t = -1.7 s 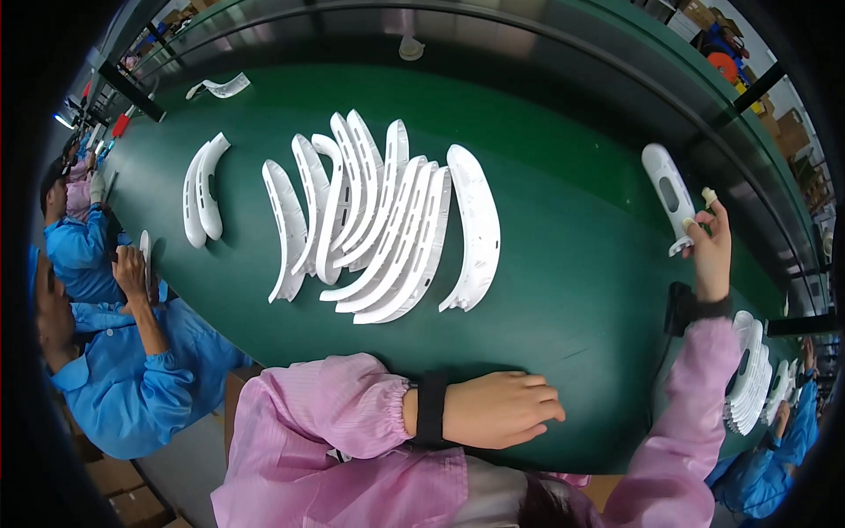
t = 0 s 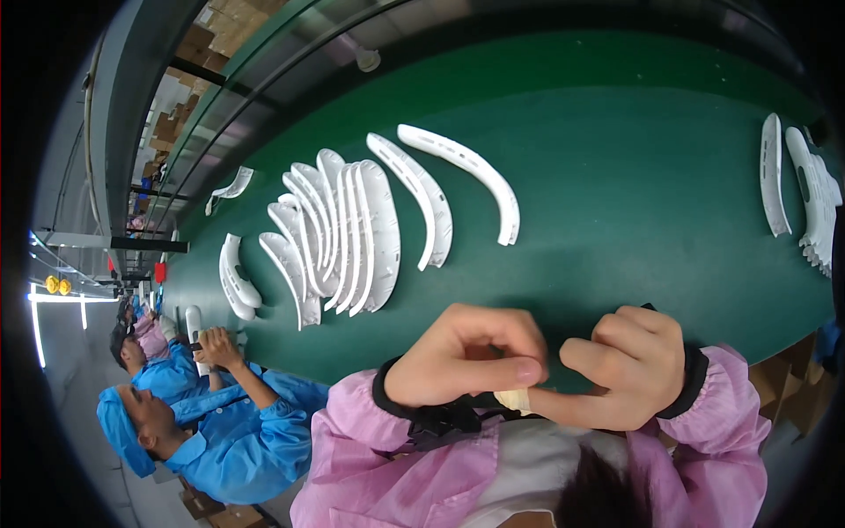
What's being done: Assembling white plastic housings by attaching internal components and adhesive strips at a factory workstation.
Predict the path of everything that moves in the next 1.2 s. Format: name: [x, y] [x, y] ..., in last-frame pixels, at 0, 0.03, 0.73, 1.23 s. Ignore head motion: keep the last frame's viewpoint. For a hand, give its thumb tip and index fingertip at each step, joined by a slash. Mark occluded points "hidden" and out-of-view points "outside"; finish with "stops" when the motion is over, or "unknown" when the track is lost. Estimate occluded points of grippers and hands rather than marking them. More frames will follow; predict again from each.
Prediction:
curved white plastic housing: [771, 174] [771, 174] [771, 174] [804, 191]
left hand: [535, 369]/[533, 381] [529, 368]/[530, 380] [541, 361]/[519, 378] [546, 354]/[533, 358]
right hand: [539, 381]/[541, 377] [539, 379]/[540, 373] [694, 218]/[702, 174] [794, 213]/[812, 190]

